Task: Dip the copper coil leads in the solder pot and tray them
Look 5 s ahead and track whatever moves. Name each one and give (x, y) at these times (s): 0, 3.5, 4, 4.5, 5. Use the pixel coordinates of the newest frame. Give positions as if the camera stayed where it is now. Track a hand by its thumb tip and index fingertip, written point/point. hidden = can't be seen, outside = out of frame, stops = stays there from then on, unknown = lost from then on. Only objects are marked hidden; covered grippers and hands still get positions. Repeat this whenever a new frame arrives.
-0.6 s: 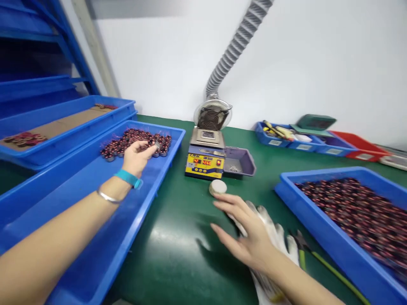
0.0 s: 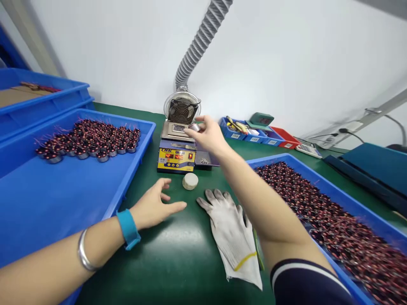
copper wire coil: hidden hidden (185, 178) (190, 178) (177, 193)
right hand: (184, 129)/(190, 121) (243, 223)/(246, 214) (175, 189)/(178, 169) (194, 171)/(184, 172) (183, 188)/(177, 185)

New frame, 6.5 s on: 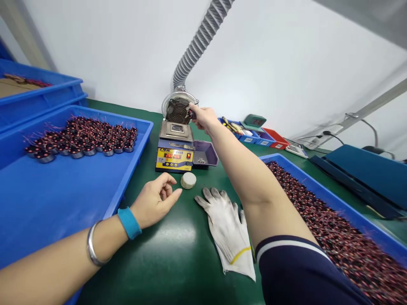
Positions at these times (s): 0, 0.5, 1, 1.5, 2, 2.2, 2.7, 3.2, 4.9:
copper wire coil: (192, 114) (185, 110) (188, 108) (216, 118) (198, 116) (191, 114) (187, 114) (189, 111) (299, 219)
left hand: (180, 190)/(176, 185) (181, 197)/(177, 192) (180, 198)/(177, 192) (181, 198)/(178, 193) (181, 199)/(179, 193) stops
right hand: (189, 99)/(191, 113) (178, 106)/(183, 112) (182, 99)/(187, 110) (221, 95)/(209, 116) (195, 105)/(198, 117) (189, 104)/(192, 115) (181, 108)/(185, 118) (185, 103)/(188, 114) (284, 221)/(291, 223)

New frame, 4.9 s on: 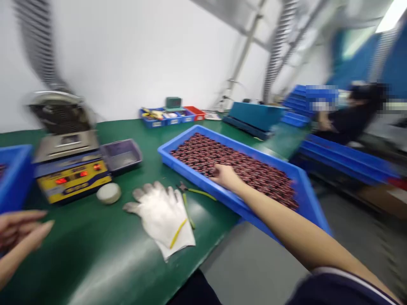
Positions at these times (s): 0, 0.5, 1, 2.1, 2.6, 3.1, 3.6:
copper wire coil: hidden hidden outside (14, 225) (45, 184) (58, 115) (53, 123)

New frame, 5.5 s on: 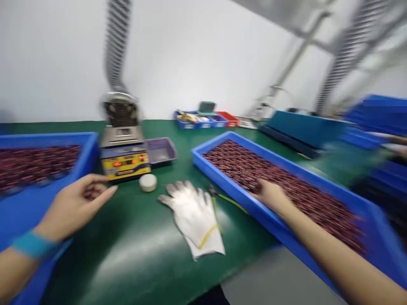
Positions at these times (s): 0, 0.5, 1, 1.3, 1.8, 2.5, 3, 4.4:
copper wire coil: hidden outside outside (88, 191) (97, 197) (92, 204) (91, 207) (103, 116)
left hand: (107, 180)/(99, 173) outside outside (109, 186)/(93, 185) (103, 187)/(94, 197) (99, 194)/(94, 197) (82, 184)/(82, 191) (114, 198)/(111, 195)

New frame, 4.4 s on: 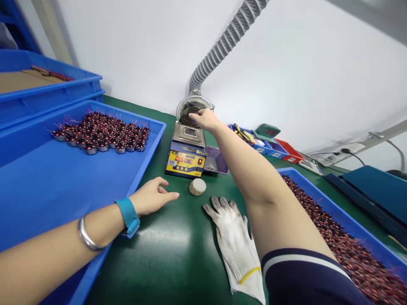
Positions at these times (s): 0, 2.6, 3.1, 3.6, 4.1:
copper wire coil: hidden hidden (186, 191) (206, 117) (189, 114)
right hand: (190, 113)/(195, 120) (289, 247)/(293, 242) (181, 198)/(184, 180) (206, 113)/(209, 121) (186, 115)/(194, 113)

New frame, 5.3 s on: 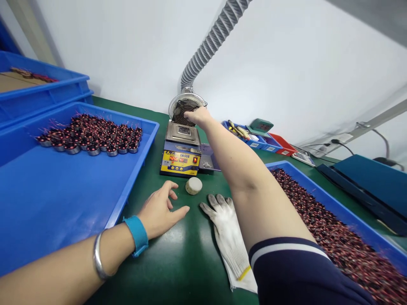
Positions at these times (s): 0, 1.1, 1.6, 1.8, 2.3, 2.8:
copper wire coil: (189, 114) (324, 192) (353, 282) (371, 283) hidden hidden
copper wire coil: (45, 141) hidden hidden hidden (101, 145) (179, 179)
right hand: (185, 113)/(191, 113) (325, 189)/(318, 186) (336, 280)/(350, 285) (341, 270)/(355, 272) (223, 237)/(224, 230) (172, 184)/(179, 173)

